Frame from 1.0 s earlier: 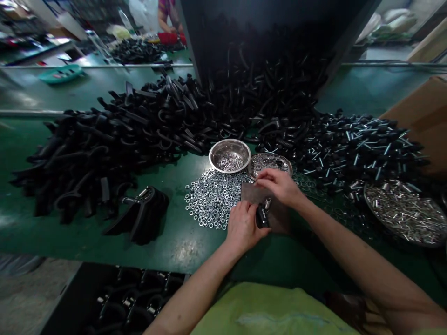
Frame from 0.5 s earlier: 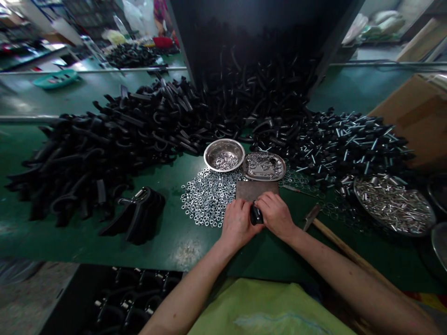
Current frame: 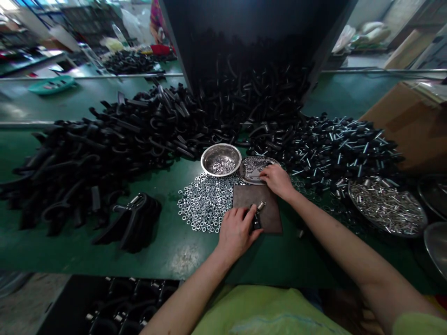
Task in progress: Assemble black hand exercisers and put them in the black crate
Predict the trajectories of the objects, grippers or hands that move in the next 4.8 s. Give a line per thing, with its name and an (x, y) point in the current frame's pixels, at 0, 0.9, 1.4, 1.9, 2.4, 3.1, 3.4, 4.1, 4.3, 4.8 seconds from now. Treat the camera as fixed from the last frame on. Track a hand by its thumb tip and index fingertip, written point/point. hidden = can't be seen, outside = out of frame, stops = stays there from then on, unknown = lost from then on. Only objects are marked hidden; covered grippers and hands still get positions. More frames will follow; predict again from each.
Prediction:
black exerciser handle with spring: (256, 220) (255, 219) (245, 219) (248, 221) (257, 220) (255, 219) (254, 218) (254, 219) (253, 222) (267, 219)
wooden-handled hammer: (300, 233) (300, 233) (300, 233) (300, 233) (300, 233) (298, 221) (316, 221) (342, 246) stops
left hand: (259, 230)/(256, 206) (260, 230)/(256, 207) (237, 202)/(245, 206) (244, 208)/(251, 207) (262, 233)/(258, 208) (261, 233)/(253, 214) (261, 233)/(253, 214) (259, 237)/(254, 215) (257, 237)/(251, 215) (214, 168)/(216, 163)
right hand: (262, 178)/(260, 179) (264, 174)/(261, 174) (265, 204)/(263, 201) (259, 211)/(260, 209) (264, 212)/(267, 211) (297, 225)/(286, 210) (303, 229)/(290, 211) (277, 220)/(269, 206) (259, 216)/(259, 211) (268, 205)/(262, 204)

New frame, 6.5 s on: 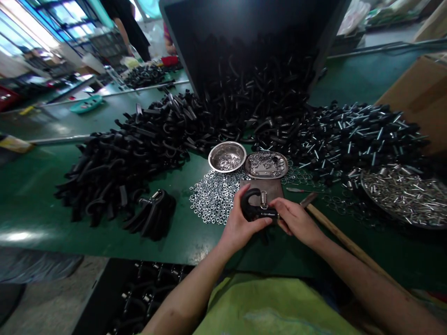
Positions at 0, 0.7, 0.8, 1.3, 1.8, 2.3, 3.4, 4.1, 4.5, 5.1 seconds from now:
black exerciser handle with spring: (269, 216) (267, 225) (266, 226) (264, 222) (264, 222) (264, 222) (264, 221) (264, 222) (244, 211) (249, 209)
black hooked exerciser handle: (246, 207) (251, 214) (253, 209) (247, 219) (247, 219) (247, 219) (250, 207) (249, 208) (259, 223) (266, 219)
wooden-handled hammer: (337, 233) (337, 233) (337, 233) hidden hidden hidden hidden (283, 202) (315, 216) (302, 210)
left hand: (271, 221)/(252, 188) (269, 229)/(256, 198) (267, 221)/(257, 196) (228, 166)/(227, 164) (226, 163)/(228, 162) (226, 170)/(227, 169) (252, 215)/(257, 208) (246, 222)/(256, 206) (259, 220)/(258, 210) (252, 202)/(254, 196)
right hand: (272, 203)/(268, 211) (258, 212)/(261, 214) (258, 206)/(264, 209) (232, 158)/(235, 157) (226, 162)/(227, 156) (228, 156)/(227, 154) (281, 205)/(280, 194) (288, 210)/(279, 196) (317, 221)/(314, 209) (261, 164)/(259, 166)

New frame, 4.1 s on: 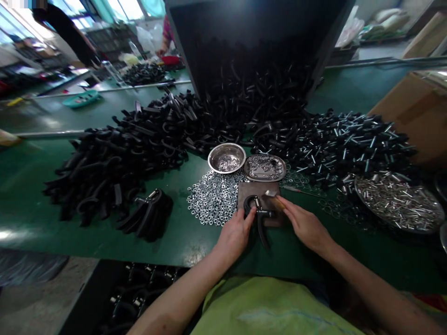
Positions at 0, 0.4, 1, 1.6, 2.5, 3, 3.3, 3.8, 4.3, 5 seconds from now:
black exerciser handle with spring: (262, 223) (241, 213) (247, 210) (246, 216) stops
black hooked exerciser handle: (247, 209) (257, 224) (264, 221) stops
wooden-handled hammer: (282, 204) (311, 219) (299, 213) (299, 213) hidden hidden hidden (308, 215) (316, 191) (283, 206)
left hand: (244, 223)/(254, 207) (258, 221)/(256, 212) (252, 203)/(253, 197) (251, 173)/(252, 173) (255, 173)/(254, 174) (253, 197)/(249, 199) (261, 210)/(258, 209) stops
right hand: (286, 212)/(278, 198) (313, 223)/(311, 212) (260, 166)/(257, 168) (259, 168)/(258, 170) (267, 190)/(265, 190) (262, 194)/(261, 194) (262, 194)/(261, 194) (303, 218)/(305, 210) (317, 210)/(309, 190) (289, 212)/(279, 200)

